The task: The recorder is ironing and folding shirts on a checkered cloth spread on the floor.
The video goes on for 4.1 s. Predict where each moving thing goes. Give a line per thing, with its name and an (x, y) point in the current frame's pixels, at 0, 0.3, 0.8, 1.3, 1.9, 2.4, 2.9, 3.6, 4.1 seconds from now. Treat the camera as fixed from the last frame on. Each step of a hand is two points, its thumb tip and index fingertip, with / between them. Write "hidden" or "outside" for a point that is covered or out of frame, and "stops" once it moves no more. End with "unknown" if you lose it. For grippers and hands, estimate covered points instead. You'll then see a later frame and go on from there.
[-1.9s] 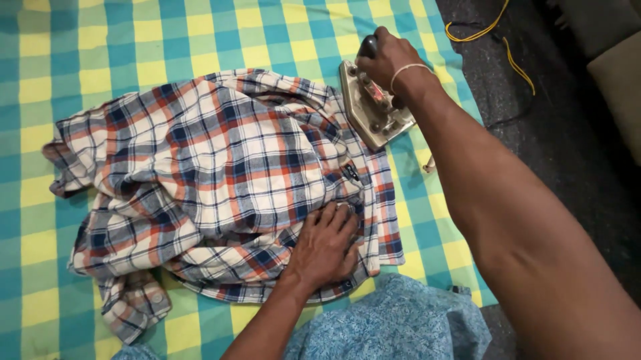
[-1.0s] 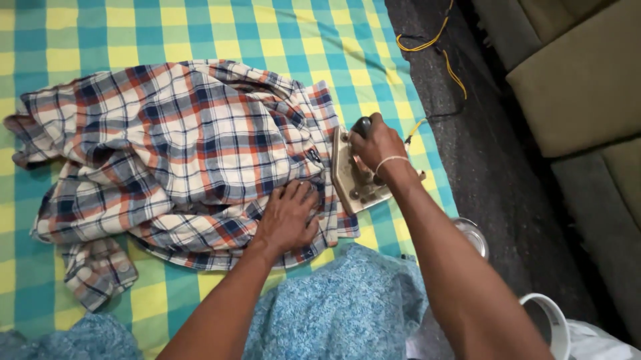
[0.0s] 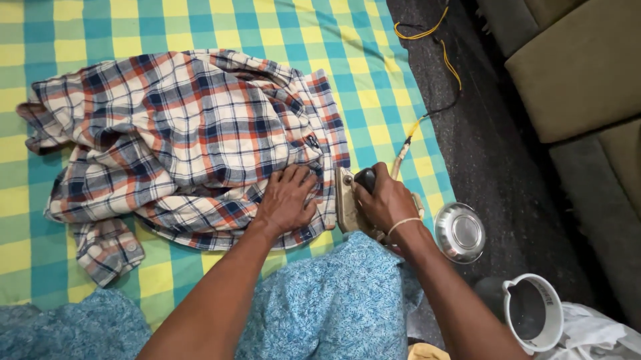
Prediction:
metal clothes iron with black handle: (359, 203) (357, 208) (355, 140) (332, 66) (381, 154) (470, 222) (474, 240) (465, 255) (465, 255)
left hand: (314, 202)/(312, 177) (314, 202)/(313, 177) (315, 203)/(315, 178) (314, 201)/(315, 179) (315, 204)/(314, 180) (315, 207)/(315, 182) (314, 208)/(317, 184) (313, 204)/(316, 194) (310, 188)/(306, 161)
right hand: (356, 184)/(372, 176) (357, 193)/(373, 184) (347, 121)/(362, 109) (321, 46)/(334, 32) (365, 140)/(379, 128) (456, 225)/(466, 214) (464, 242)/(475, 231) (317, 189)/(344, 180) (320, 154)/(332, 136)

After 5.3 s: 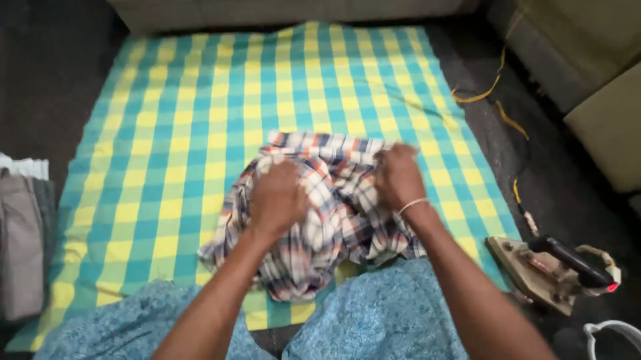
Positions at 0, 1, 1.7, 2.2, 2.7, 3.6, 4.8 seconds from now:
white, navy and orange plaid shirt: (316, 210) (319, 222) (317, 220) (314, 185) (331, 172) (324, 179) (258, 140)
left hand: (302, 186)/(295, 170) (247, 188)/(245, 178) (247, 203)/(253, 190) (207, 135)/(206, 130) (238, 153)/(242, 142) (219, 127)/(225, 128) (120, 127)/(123, 122)
right hand: (384, 167)/(382, 155) (427, 187)/(428, 185) (403, 208)/(403, 197) (455, 123)/(449, 125) (490, 74)/(488, 74) (444, 121)/(446, 107) (376, 22)/(371, 27)

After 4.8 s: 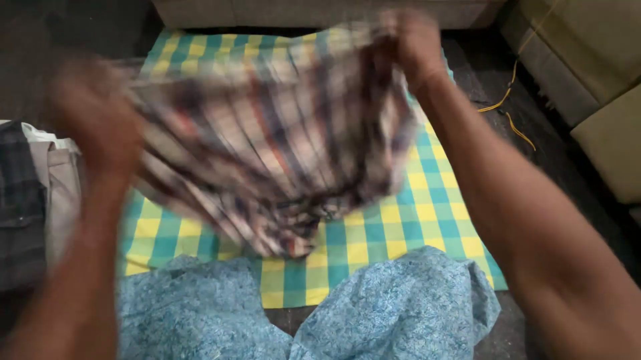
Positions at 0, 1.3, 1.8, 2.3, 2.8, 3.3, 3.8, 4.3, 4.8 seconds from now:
metal clothes iron with black handle: (534, 262) (534, 262) (534, 262) (534, 262) (534, 262) (534, 262) (539, 272) (461, 232) (409, 190)
white, navy and orange plaid shirt: (275, 140) (307, 197) (304, 200) (301, 200) stops
left hand: (152, 118)/(155, 114) (350, 273)/(351, 270) (359, 281)/(359, 274) (357, 292)/(361, 278) (379, 269)/(384, 247) (381, 270)/(387, 248) (374, 268)/(376, 245) stops
right hand: (397, 36)/(392, 40) (426, 184)/(430, 177) (417, 183)/(419, 180) (428, 187)/(430, 179) (393, 203)/(388, 186) (407, 195)/(411, 173) (532, 257)/(560, 259) (461, 219)/(472, 214) (403, 170)/(424, 167)

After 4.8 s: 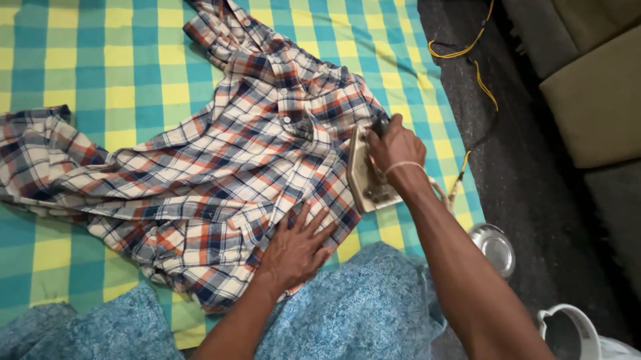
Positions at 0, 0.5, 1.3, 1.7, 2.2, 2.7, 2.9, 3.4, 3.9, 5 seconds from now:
metal clothes iron with black handle: (373, 168) (366, 192) (353, 182) (338, 216) (339, 235) (304, 248) (288, 248) (271, 259) (252, 278) (239, 265)
left hand: (331, 250)/(334, 224) (330, 252)/(333, 226) (313, 255)/(322, 233) (280, 260)/(297, 236) (263, 251)/(267, 233) (255, 245)/(249, 208) (252, 243)/(243, 202) (236, 247)/(225, 201) (211, 229)/(208, 215) (201, 208)/(196, 206)
right hand: (369, 135)/(394, 131) (357, 157)/(379, 143) (348, 135)/(376, 130) (337, 162)/(363, 155) (337, 204)/(348, 178) (308, 217)/(315, 201) (290, 218)/(297, 201) (274, 231)/(275, 213) (257, 249)/(263, 229) (241, 241)/(246, 222)

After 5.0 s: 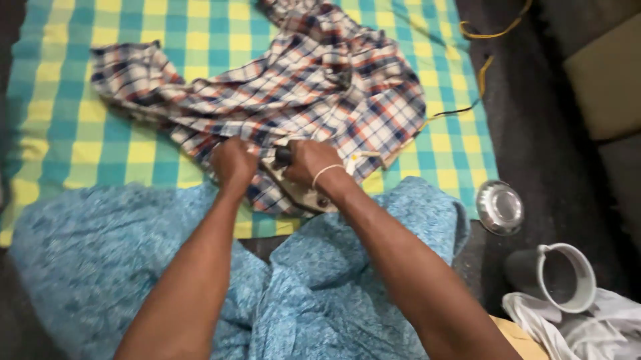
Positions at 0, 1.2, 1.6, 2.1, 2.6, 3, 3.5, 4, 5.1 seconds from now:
metal clothes iron with black handle: (298, 180) (411, 139) (408, 116) (410, 107) (419, 101) (401, 110) (398, 146) (393, 163) (513, 216)
left hand: (253, 150)/(248, 148) (366, 188)/(366, 163) (368, 189)/(368, 165) (369, 187)/(370, 164) (369, 187)/(371, 163) (366, 186)/(367, 164) (347, 194)/(352, 170) (335, 200)/(328, 161) (330, 199)/(325, 156)
right hand: (293, 171)/(297, 158) (414, 120)/(424, 112) (401, 92)/(421, 90) (410, 92)/(422, 78) (422, 85)/(432, 74) (395, 94)/(407, 88) (393, 130)/(400, 127) (384, 163)/(386, 150) (515, 213)/(516, 200)

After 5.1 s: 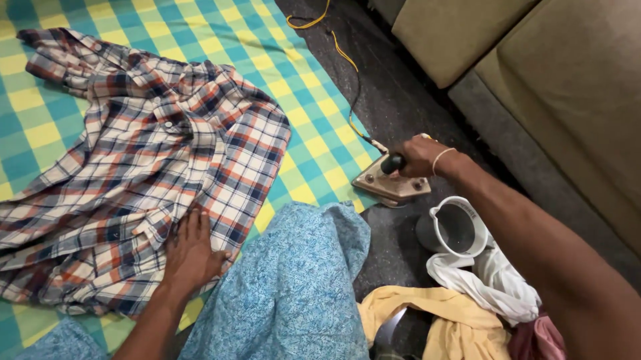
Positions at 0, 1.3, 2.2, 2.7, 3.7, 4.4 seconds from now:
white, navy and orange plaid shirt: (135, 185) (139, 176) (120, 189) (107, 183) (77, 207) (77, 212)
left hand: (228, 251)/(201, 212) (197, 205)/(193, 194) (150, 224)/(155, 236) (106, 246)/(86, 225) (27, 210)/outside (28, 217)/(49, 209)
right hand: (394, 176)/(392, 163) (184, 176)/(221, 140) (244, 140)/(231, 127) (227, 162)/(223, 154) (120, 282)/(135, 233) (160, 221)/(162, 211)

